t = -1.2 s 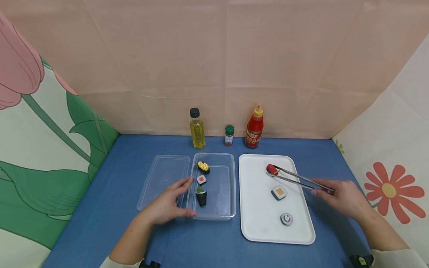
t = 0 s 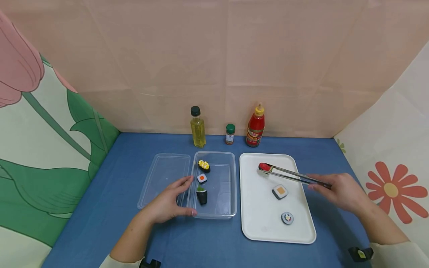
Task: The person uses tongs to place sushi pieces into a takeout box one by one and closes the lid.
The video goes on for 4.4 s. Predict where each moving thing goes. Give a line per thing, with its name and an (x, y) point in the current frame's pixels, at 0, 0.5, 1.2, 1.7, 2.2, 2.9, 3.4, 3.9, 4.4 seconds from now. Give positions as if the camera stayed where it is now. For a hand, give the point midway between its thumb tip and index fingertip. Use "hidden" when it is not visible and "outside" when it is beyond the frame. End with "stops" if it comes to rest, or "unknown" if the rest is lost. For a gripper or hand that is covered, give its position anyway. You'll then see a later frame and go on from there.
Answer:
metal tongs: (296, 176) (290, 174) (278, 168) (269, 165) (258, 164) (248, 162) (241, 160) (237, 159) (237, 159)
red-topped gunkan sushi: (265, 168) (258, 166) (246, 162) (236, 161) (226, 162) (220, 164) (217, 165) stops
right hand: (306, 183) (299, 180) (288, 173) (278, 170) (266, 169) (255, 164) (246, 160) (241, 161) (241, 160)

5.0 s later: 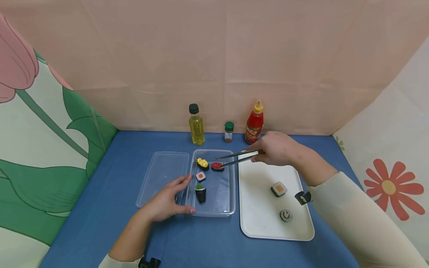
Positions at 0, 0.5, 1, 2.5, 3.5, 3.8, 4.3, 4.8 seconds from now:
metal tongs: (241, 157) (246, 160) (257, 164) (291, 180) (310, 192) (314, 197) (316, 199) (316, 200)
right hand: (247, 158) (254, 161) (266, 168) (300, 186) (320, 199) (323, 203) (325, 207) (326, 207)

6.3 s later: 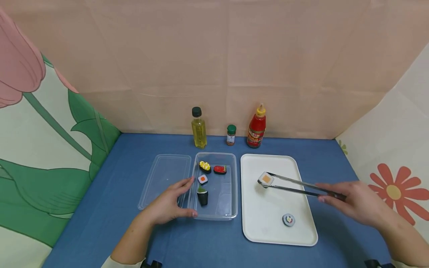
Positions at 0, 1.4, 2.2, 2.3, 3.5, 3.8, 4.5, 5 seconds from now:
metal tongs: (304, 188) (276, 173) (256, 173) (253, 173) (240, 170) (241, 171) (249, 172) (258, 176)
square sushi roll with orange-yellow center: (266, 179) (238, 171) (223, 174) (222, 175) (217, 180) stops
right hand: (314, 196) (285, 178) (265, 175) (262, 174) (245, 170) (247, 170) (256, 172) (266, 178)

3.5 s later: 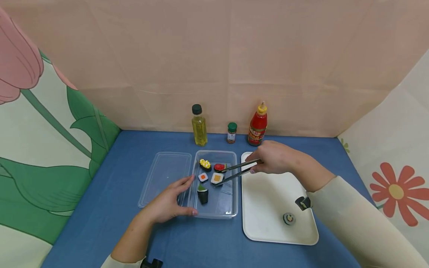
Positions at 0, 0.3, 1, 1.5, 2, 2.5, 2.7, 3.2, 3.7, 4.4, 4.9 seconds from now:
metal tongs: (241, 169) (241, 169) (250, 170) (259, 175) (272, 179) (284, 185) (288, 186) (301, 191) (313, 203) (325, 217) (332, 223)
right hand: (246, 169) (247, 169) (256, 171) (267, 177) (282, 184) (295, 190) (300, 192) (311, 198) (323, 209) (335, 221) (342, 228)

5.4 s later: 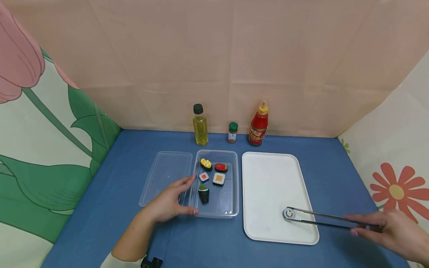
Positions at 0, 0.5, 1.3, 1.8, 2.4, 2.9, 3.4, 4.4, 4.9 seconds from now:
metal tongs: (333, 221) (326, 216) (310, 204) (301, 198) (290, 192) (278, 188) (265, 186) (248, 182) (241, 181)
round sushi roll: (289, 214) (283, 210) (268, 199) (259, 194) (249, 190) (238, 189) (227, 189) (216, 194) (217, 195)
right hand: (345, 227) (338, 221) (321, 209) (313, 203) (302, 195) (289, 191) (276, 187) (255, 181) (248, 179)

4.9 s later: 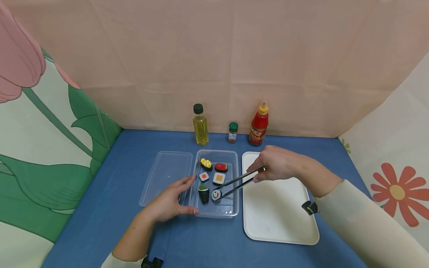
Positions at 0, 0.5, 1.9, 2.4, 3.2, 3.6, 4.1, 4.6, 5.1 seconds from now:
metal tongs: (241, 181) (240, 181) (259, 183) (269, 187) (290, 190) (309, 192) (326, 193) (339, 194) (343, 195)
right hand: (248, 179) (247, 179) (268, 183) (280, 191) (303, 197) (318, 199) (334, 201) (348, 202) (353, 206)

